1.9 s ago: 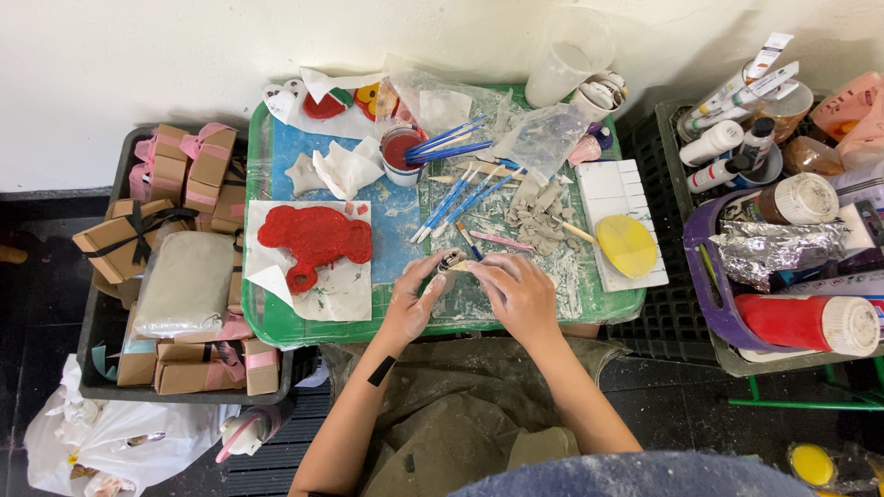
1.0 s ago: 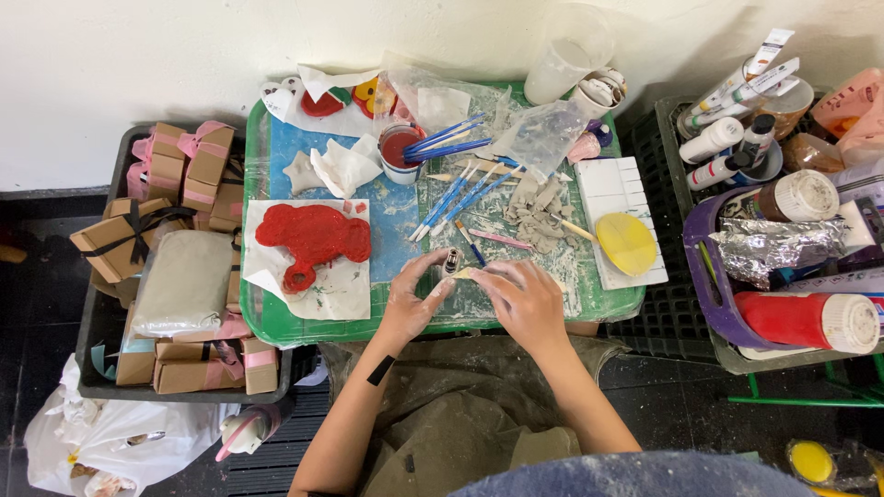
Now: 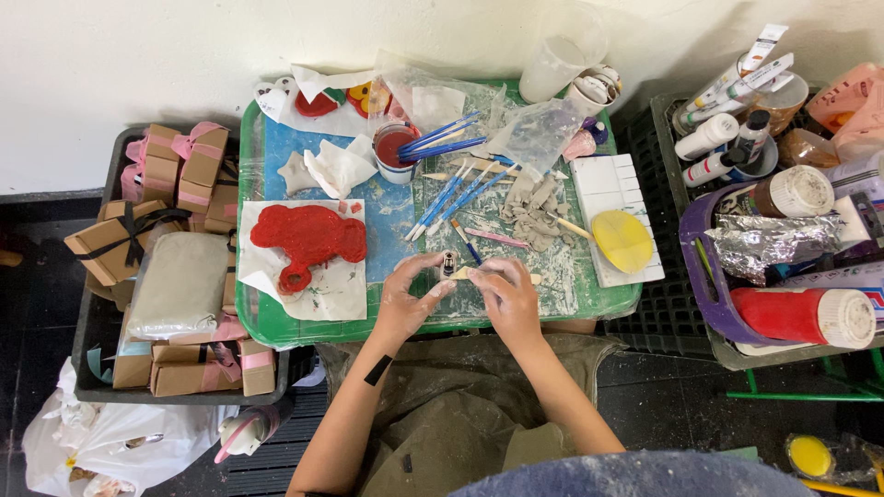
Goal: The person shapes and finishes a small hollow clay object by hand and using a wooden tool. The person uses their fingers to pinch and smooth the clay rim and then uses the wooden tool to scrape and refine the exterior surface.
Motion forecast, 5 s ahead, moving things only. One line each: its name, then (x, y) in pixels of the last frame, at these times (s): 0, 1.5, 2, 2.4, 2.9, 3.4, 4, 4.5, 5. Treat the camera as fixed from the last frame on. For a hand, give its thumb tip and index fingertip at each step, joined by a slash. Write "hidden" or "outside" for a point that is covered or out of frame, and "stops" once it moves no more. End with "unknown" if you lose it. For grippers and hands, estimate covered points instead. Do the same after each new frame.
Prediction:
wooden sculpting tool: (495, 276) hidden (489, 269) (476, 271) (480, 274) (485, 276) (486, 275) (494, 267) (498, 283)
left hand: (452, 288)/(441, 258) (438, 273)/(443, 251) (439, 279)/(442, 250) (438, 281)/(443, 251) (439, 282)/(442, 251) stops
right hand: (479, 280)/(471, 274) (497, 259)/(501, 252) (472, 285)/(464, 271) (455, 282)/(446, 268) (454, 282)/(450, 269) (458, 284)/(454, 271) (461, 283)/(458, 267) (472, 274)/(475, 265) (481, 285)/(474, 273)

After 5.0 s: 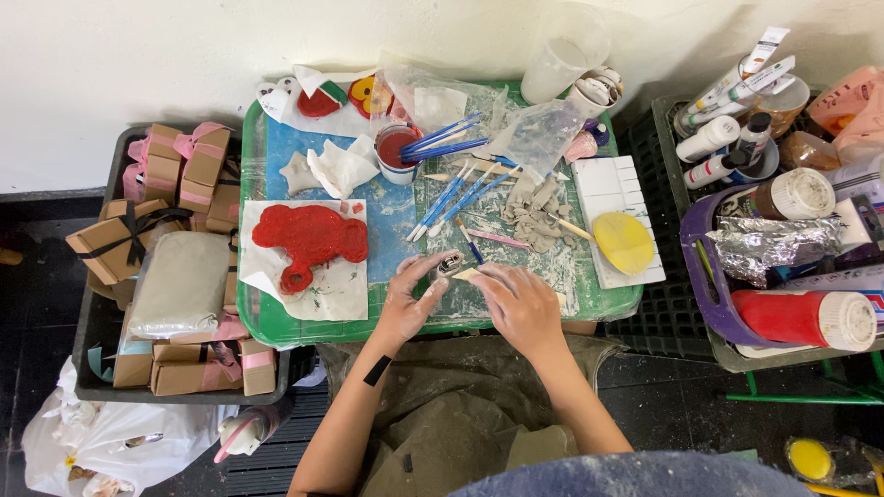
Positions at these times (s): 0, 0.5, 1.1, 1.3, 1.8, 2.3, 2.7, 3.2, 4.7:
wooden sculpting tool: (500, 283) (504, 279) (512, 280) (512, 280) (512, 280) (504, 279) (505, 280) (506, 286) (519, 297)
right hand: (483, 285)/(476, 274) (487, 283)/(479, 271) (492, 280)/(484, 271) (490, 282)/(482, 274) (491, 283)/(488, 275) (481, 283)/(477, 274) (483, 284)/(480, 277) (483, 291)/(481, 284) (494, 298)/(489, 288)

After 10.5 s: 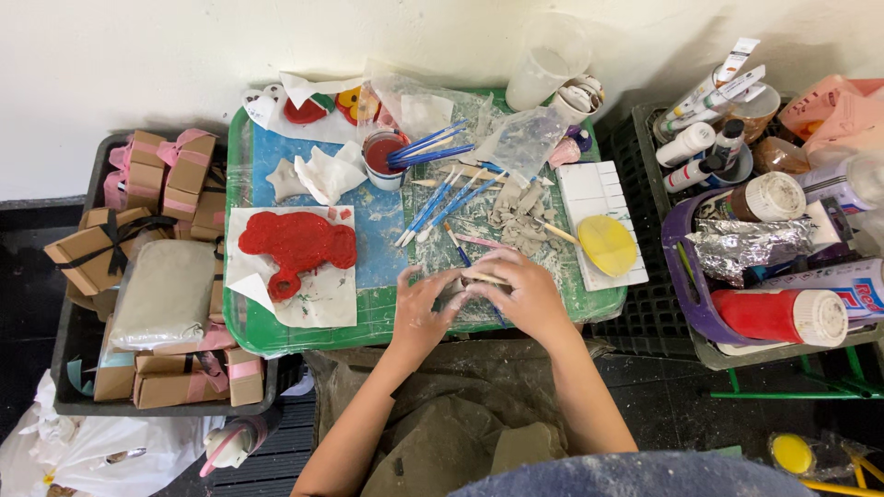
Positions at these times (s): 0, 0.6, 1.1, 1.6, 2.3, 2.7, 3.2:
small hollow grey clay piece: (454, 286) (411, 282) (405, 288) (412, 290) (410, 301) stops
wooden sculpting tool: (489, 279) (446, 230) (445, 291) (463, 297) (449, 313) (461, 300) (457, 303)
dark red lip tint tube: (464, 275) (413, 250) (398, 249) stops
left hand: (467, 297)/(459, 273) (416, 289)/(408, 267) (417, 297)/(403, 273) (424, 299)/(411, 276) (422, 310)/(421, 287) (426, 313)/(416, 283) (431, 316)/(422, 286)
right hand: (473, 288)/(470, 272) (424, 231)/(431, 221) (423, 295)/(416, 277) (438, 295)/(434, 283) (434, 316)/(421, 293) (431, 311)/(434, 293) (442, 308)/(432, 299)

